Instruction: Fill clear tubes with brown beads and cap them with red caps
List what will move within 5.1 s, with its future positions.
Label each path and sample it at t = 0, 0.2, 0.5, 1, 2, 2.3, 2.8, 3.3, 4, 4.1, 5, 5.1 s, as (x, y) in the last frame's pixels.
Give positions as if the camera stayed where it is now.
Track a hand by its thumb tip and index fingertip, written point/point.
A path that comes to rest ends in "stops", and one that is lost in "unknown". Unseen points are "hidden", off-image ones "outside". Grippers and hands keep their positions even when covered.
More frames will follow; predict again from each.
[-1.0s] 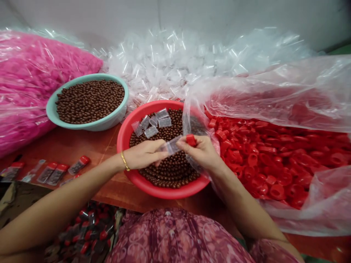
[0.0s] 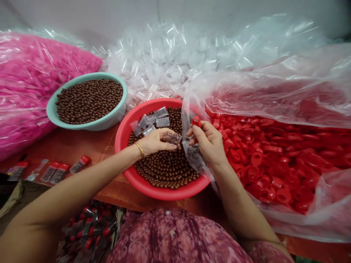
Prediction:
clear tube: (173, 139) (171, 140) (171, 140) (168, 143) (178, 169) (175, 163) hidden hidden hidden (68, 166) stops
red cap: (196, 122) (189, 126) (178, 132) (177, 138) (186, 168) (186, 162) (81, 158) (77, 158) (71, 158) stops
clear tube: hidden hidden (155, 135) (155, 135) (155, 135) (155, 135) (155, 135) (160, 141) (173, 134) (173, 131) (171, 141) (172, 145)
left hand: (177, 149)/(177, 139) (176, 151)/(176, 140) (178, 148)/(180, 140) (176, 150)/(170, 147) (181, 173)/(177, 163) (177, 163)/(172, 160) (87, 158)/(82, 155) (159, 139)/(159, 140) (179, 139)/(178, 138) (180, 138)/(179, 134) (183, 149)/(178, 147) (184, 152)/(179, 151)
right hand: (191, 126)/(189, 128) (189, 130)/(181, 125) (181, 138)/(172, 128) (178, 146)/(167, 134) (182, 135)/(168, 122) (218, 132)/(181, 120) (217, 135)/(220, 132) unknown

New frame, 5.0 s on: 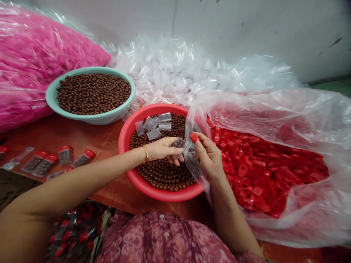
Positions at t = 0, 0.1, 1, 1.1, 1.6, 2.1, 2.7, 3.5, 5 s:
clear tube: (179, 144) (180, 147) (178, 142) (181, 149) (181, 149) (182, 151) (191, 169) hidden (80, 145)
red cap: (194, 137) (196, 142) (193, 145) (193, 140) (189, 146) (189, 149) (198, 169) hidden (75, 141)
clear tube: (154, 134) (154, 134) (154, 134) (154, 134) (154, 134) (154, 134) (154, 134) (154, 134) (173, 139)
left hand: (191, 152)/(183, 151) (192, 155)/(184, 154) (181, 151)/(182, 146) (184, 157)/(185, 152) (187, 158)/(183, 154) (186, 160)/(183, 157) (190, 175)/(188, 170) unknown
right hand: (195, 143)/(190, 134) (191, 147)/(188, 137) (197, 140)/(188, 135) (196, 142)/(187, 136) (191, 151)/(182, 137) (197, 146)/(183, 144) (207, 137)/(186, 126) (222, 157)/(224, 155) (224, 147)/(221, 141)

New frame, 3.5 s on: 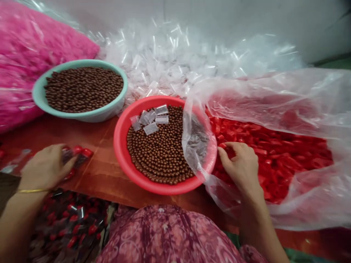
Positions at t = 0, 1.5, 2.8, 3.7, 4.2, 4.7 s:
clear tube: (151, 129) (169, 132) (167, 137) (175, 155) (173, 152) (75, 153)
red cap: hidden (223, 136) (176, 130) (183, 154) (181, 152) (81, 152)
right hand: (220, 147)/(222, 145) (221, 137)/(219, 131) (179, 133)/(171, 127) (198, 115)/(171, 118) (222, 120)/(180, 109) (218, 155)/(228, 153)

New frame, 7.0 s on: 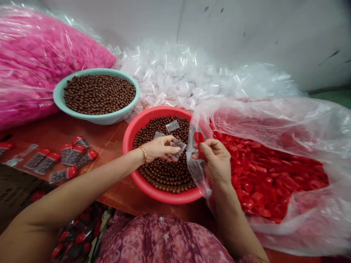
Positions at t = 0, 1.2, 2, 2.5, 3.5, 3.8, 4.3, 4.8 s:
clear tube: (178, 148) (177, 149) (177, 146) (176, 150) (180, 154) (181, 167) (125, 148) (103, 152)
red cap: (199, 138) (190, 140) (183, 140) (182, 147) (186, 153) (187, 168) (133, 148) (113, 150)
left hand: (186, 151)/(180, 147) (181, 161)/(180, 154) (182, 157)/(182, 150) (176, 159)/(175, 156) (179, 165)/(176, 163) (180, 173)/(180, 170) (146, 152)/(144, 149) (118, 145)/(121, 139)
right hand: (199, 143)/(204, 146) (188, 145)/(182, 140) (187, 148)/(180, 135) (186, 160)/(181, 144) (195, 148)/(184, 145) (196, 136)/(179, 124) (224, 153)/(216, 143) (234, 171)/(234, 168)

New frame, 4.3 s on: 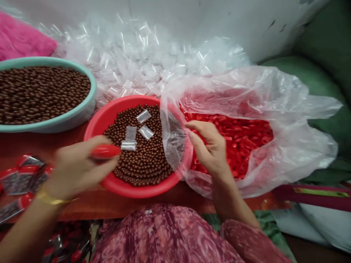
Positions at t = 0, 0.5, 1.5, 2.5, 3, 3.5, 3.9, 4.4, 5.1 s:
clear tube: (93, 155) (67, 166) outside stops
red cap: (106, 151) (79, 160) outside stops
clear tube: (128, 145) (128, 145) (154, 142) (149, 142) (148, 143) (146, 142) (148, 144) (151, 145) (152, 144)
red cap: hidden hidden (188, 141) (163, 131) (160, 136) (156, 136) (159, 138) (161, 140) (161, 140)
left hand: (111, 155)/(109, 152) (70, 156)/(76, 148) (155, 148)/(156, 144) (150, 147)/(153, 145) (148, 157)/(151, 148) (150, 153)/(148, 149) (150, 153)/(148, 150) (149, 153)/(146, 151) (153, 151)/(149, 149)
right hand: (190, 135)/(182, 127) (207, 148)/(207, 145) (181, 148)/(174, 148) (157, 137)/(154, 128) (158, 154)/(148, 137) (153, 150)/(146, 129) (154, 136)/(149, 130) (152, 142)/(147, 137) (151, 146)/(146, 138)

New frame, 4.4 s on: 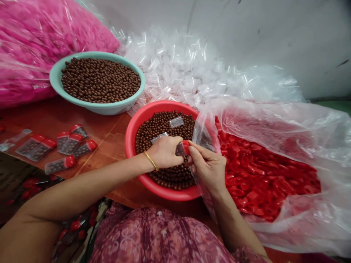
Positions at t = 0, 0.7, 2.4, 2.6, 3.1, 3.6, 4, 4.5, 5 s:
clear tube: (180, 150) (181, 149) (84, 133) (62, 139) stops
red cap: (186, 148) (187, 148) hidden (75, 134) stops
clear tube: (167, 134) (167, 134) (167, 134) (165, 138) (161, 147) (162, 148) (185, 149) (183, 142) (185, 149)
red cap: hidden hidden hidden (229, 163) (262, 181) (268, 189) (254, 183) (220, 150) (197, 137)
left hand: (180, 157)/(178, 154) (184, 156)/(180, 153) (116, 132)/(114, 126) (158, 147)/(155, 149) (160, 144)/(148, 143) (158, 147)/(154, 149) (183, 154)/(183, 153) (188, 149)/(188, 143) (190, 157)/(187, 156)
right hand: (190, 148)/(184, 141) (188, 151)/(183, 142) (222, 167)/(217, 162) (236, 162)/(232, 159) (241, 171)/(241, 167) (245, 179)/(245, 175) (233, 179)/(232, 172) (214, 156)/(208, 151) (189, 143)/(187, 145)

